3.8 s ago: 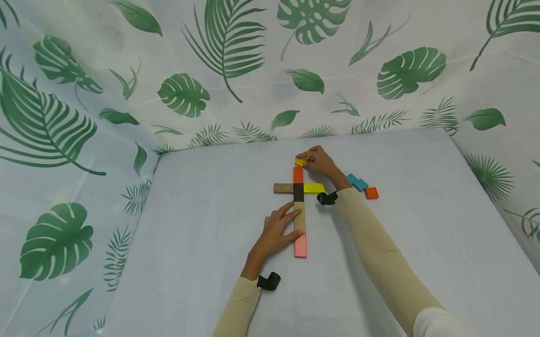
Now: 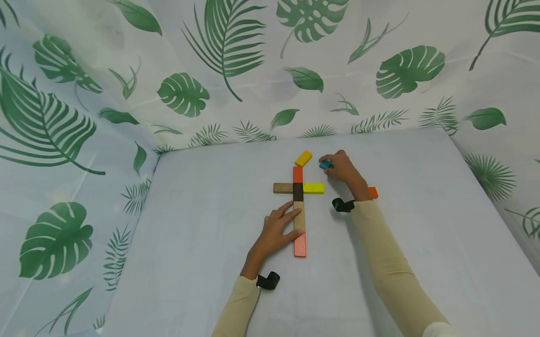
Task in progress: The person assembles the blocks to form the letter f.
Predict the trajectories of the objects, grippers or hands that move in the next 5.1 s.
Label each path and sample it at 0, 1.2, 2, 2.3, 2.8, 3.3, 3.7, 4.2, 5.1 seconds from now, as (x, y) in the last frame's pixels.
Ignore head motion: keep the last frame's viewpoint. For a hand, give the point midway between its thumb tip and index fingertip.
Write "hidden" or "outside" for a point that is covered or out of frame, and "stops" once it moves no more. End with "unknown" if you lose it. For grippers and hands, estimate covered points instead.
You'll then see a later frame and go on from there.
teal square block: (325, 165) (319, 153) stops
teal square block: (361, 184) (361, 184) (361, 184) (361, 184) (361, 184) (361, 184) (361, 184) (358, 183) (336, 161)
right hand: (331, 166) (328, 154) (326, 152) (326, 152) (326, 152) (329, 152) (343, 168) (365, 184) (346, 161)

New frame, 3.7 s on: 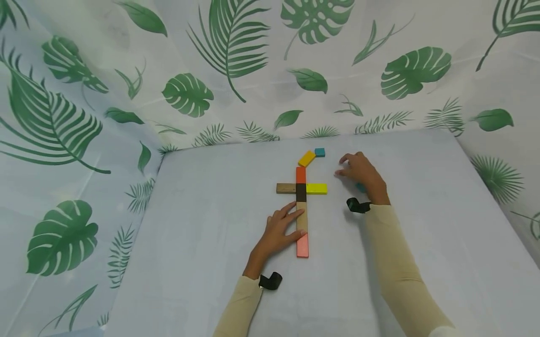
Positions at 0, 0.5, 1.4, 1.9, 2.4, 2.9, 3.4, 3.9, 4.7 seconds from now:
teal square block: (361, 187) (362, 184) (340, 161) (333, 156) stops
right hand: (347, 169) (369, 185) (350, 162) (344, 157) (342, 156) (342, 155) (342, 154) (341, 155) (356, 173)

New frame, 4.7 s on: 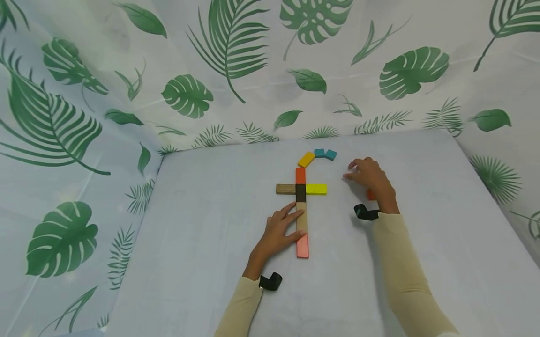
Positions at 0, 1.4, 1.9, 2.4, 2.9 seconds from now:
orange square block: (371, 195) (349, 167) (341, 160) stops

